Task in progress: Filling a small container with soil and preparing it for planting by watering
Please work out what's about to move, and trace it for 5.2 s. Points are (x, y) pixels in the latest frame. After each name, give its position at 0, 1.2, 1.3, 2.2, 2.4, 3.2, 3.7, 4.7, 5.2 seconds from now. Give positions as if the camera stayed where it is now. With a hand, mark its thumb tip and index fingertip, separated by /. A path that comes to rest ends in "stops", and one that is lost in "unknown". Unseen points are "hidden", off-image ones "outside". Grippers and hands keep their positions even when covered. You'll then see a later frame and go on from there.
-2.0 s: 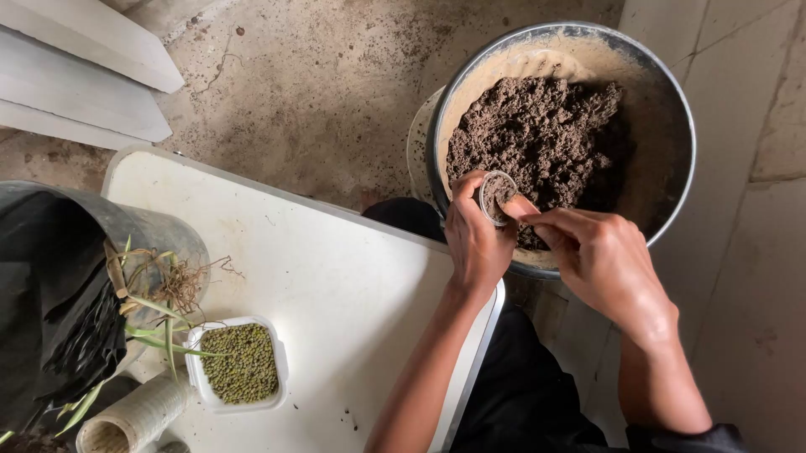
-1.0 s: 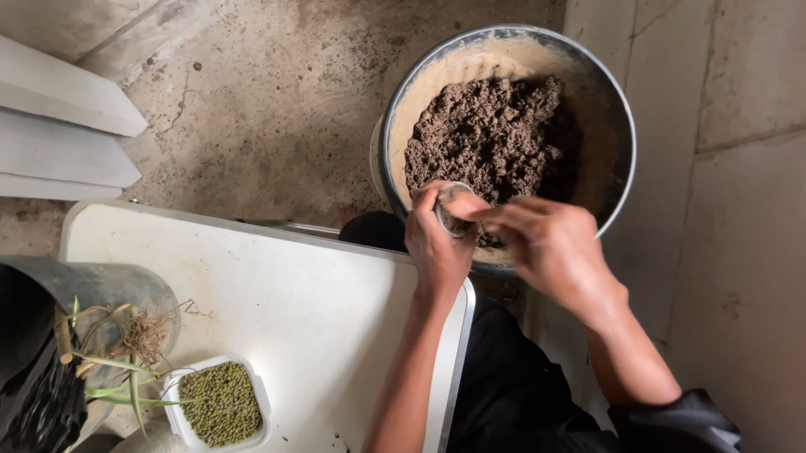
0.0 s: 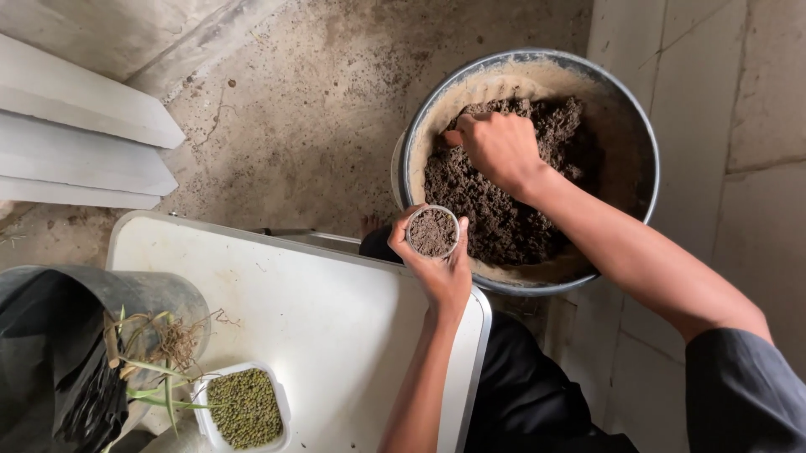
small clear plastic cup of soil: (432, 233) (450, 225) (449, 224) (452, 231) (453, 231) (464, 231) stops
small wooden spoon: (455, 137) (488, 171) (489, 176) (494, 205) (471, 234) (483, 235) (481, 230) (495, 226) (475, 234)
left hand: (467, 222)/(412, 214) (478, 221)/(429, 200) (479, 221)/(430, 201) (483, 223)/(434, 215) (488, 229)/(434, 213) (491, 227)/(447, 213) (489, 227)/(451, 212) (487, 231)/(455, 211) (480, 224)/(451, 210)
right hand: (467, 134)/(469, 137) (506, 175)/(497, 164) (509, 179)/(501, 165) (525, 204)/(509, 194) (505, 232)/(474, 230) (501, 257)/(493, 251) (498, 253)/(485, 246) (511, 247)/(497, 242) (490, 258)/(482, 249)

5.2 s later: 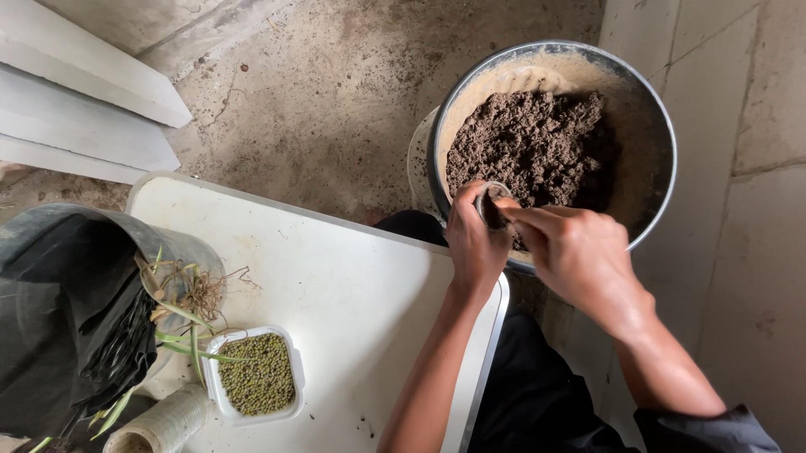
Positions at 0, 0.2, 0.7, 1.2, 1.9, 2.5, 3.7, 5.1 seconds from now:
small clear plastic cup of soil: (494, 206) (492, 204) (487, 207) (491, 208) (498, 208) (491, 207) (442, 216) (452, 208)
small wooden spoon: (508, 206) (499, 221) (503, 219) (506, 203) (510, 205) (500, 218) (486, 148) (499, 143)
left hand: (504, 205)/(480, 187) (498, 210)/(480, 188) (502, 210)/(475, 185) (512, 210)/(476, 187) (514, 210)/(483, 188) (514, 209)/(478, 187) (476, 206)/(426, 201) (483, 198)/(438, 194)
right hand: (521, 229)/(513, 222) (515, 243)/(503, 239) (520, 238)/(504, 235) (527, 212)/(505, 205) (532, 214)/(507, 204) (521, 224)/(500, 218) (498, 148)/(500, 154) (520, 140)/(504, 136)

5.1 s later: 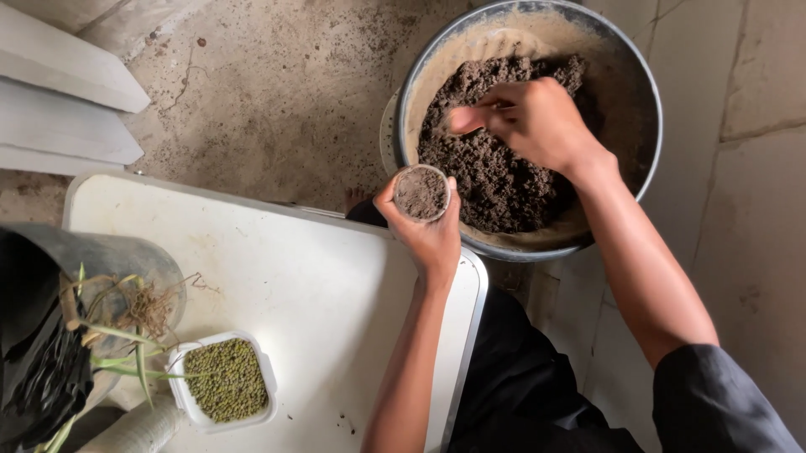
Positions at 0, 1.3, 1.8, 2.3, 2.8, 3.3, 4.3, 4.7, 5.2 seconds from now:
small clear plastic cup of soil: (421, 194) (430, 195) (433, 195) (440, 194) (446, 197) (451, 193) (450, 195) (449, 194) (445, 189)
small wooden spoon: (470, 118) (455, 186) (457, 206) (443, 198) (463, 190) (454, 199) (457, 200) (462, 193) (443, 213)
left hand: (455, 182)/(405, 179) (468, 189)/(413, 178) (465, 189)/(414, 177) (464, 193)/(417, 177) (477, 191)/(424, 177) (474, 196)/(429, 178) (475, 191)/(429, 177) (473, 189)/(427, 180) (457, 195)/(421, 174)
right hand: (493, 114)/(475, 110) (478, 184)/(470, 180) (486, 203)/(456, 204) (462, 216)/(444, 197) (479, 206)/(467, 197) (478, 221)/(455, 206) (477, 210)/(458, 198) (485, 207)/(470, 205) (461, 228)/(446, 223)

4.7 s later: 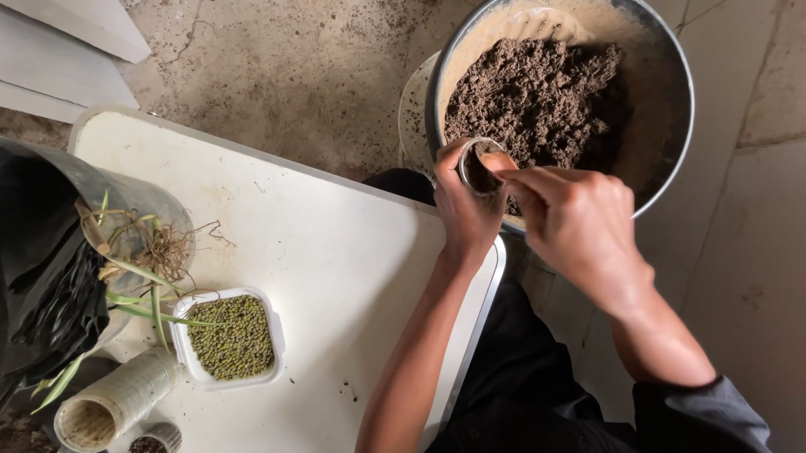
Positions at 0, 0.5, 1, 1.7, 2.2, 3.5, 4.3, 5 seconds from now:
small wooden spoon: (500, 164) (482, 181) (513, 158) (485, 180) (528, 156) (503, 173) (501, 172) (513, 167)
left hand: (505, 164)/(463, 148) (491, 167)/(457, 143) (508, 166)/(461, 146) (513, 163)/(459, 143) (512, 168)/(472, 144) (513, 165)/(464, 147) (503, 163)/(470, 145) (504, 173)/(474, 135)
right hand: (523, 180)/(507, 176) (499, 198)/(483, 192) (527, 171)/(520, 170) (496, 208)/(491, 207) (542, 182)/(533, 186) (532, 188)/(517, 185) (515, 190)/(508, 191) (528, 189)/(515, 185)

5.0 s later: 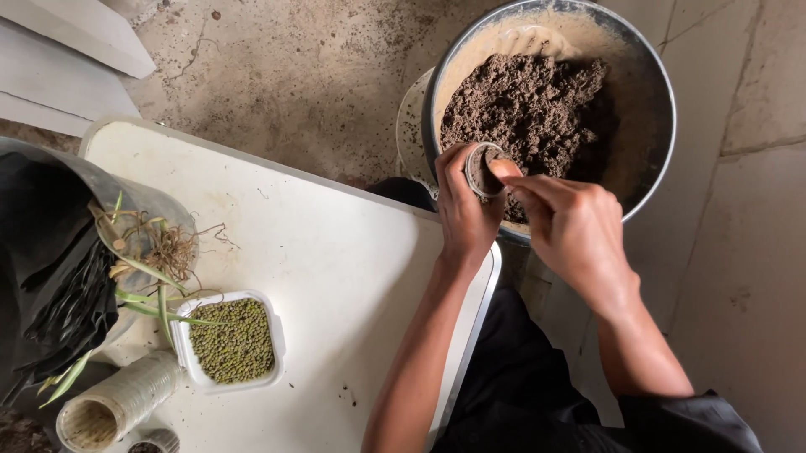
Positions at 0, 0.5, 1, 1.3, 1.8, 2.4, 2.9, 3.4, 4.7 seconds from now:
small clear plastic cup of soil: (486, 170) (482, 171) (476, 164) (450, 166) (437, 171) (472, 163) (478, 163) (445, 166) (464, 166)
small wooden spoon: (506, 171) (491, 188) (538, 135) (500, 125) (474, 141) (528, 110) (546, 106) (501, 107) (497, 141)
left hand: (498, 178)/(468, 143) (503, 185)/(466, 151) (496, 181)/(450, 143) (481, 165)/(426, 145) (467, 166)/(412, 154) (497, 166)/(453, 141) (501, 169)/(460, 140) (475, 168)/(424, 149) (496, 168)/(447, 149)
right hand: (520, 192)/(508, 189) (506, 208)/(498, 207) (556, 156)/(542, 149) (523, 132)/(510, 117) (488, 139)/(488, 145) (541, 118)/(536, 111) (570, 116)/(561, 105) (517, 105)/(515, 105) (529, 152)/(517, 144)

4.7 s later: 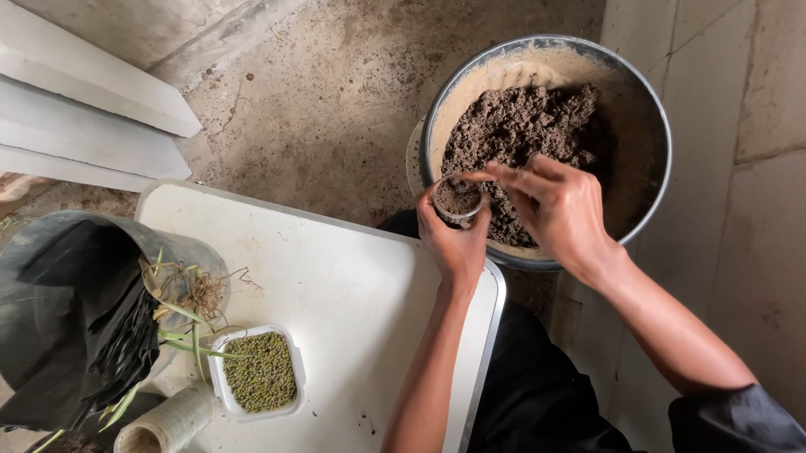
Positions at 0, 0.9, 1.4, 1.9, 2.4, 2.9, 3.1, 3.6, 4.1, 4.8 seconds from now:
small clear plastic cup of soil: (457, 199) (462, 209) (464, 208) (466, 212) (469, 213) (468, 211) stops
small wooden spoon: (480, 176) (488, 202) (469, 214) (470, 213) (484, 212) (483, 210) (466, 223) (479, 221) (477, 210) (480, 205)
left hand: (488, 198)/(440, 184) (489, 210)/(439, 198) (496, 203)/(447, 196) (491, 202)/(443, 199) (492, 210)/(449, 203) (483, 208)/(447, 197) (470, 212)/(447, 197) (490, 208)/(449, 194) stops
right hand: (511, 183)/(498, 177) (514, 202)/(509, 201) (489, 238)/(476, 228) (491, 236)/(478, 230) (515, 224)/(489, 213) (520, 229)/(488, 217) (494, 239)/(469, 228) (505, 228)/(477, 220) (499, 224)/(488, 223) (502, 218)/(494, 223)

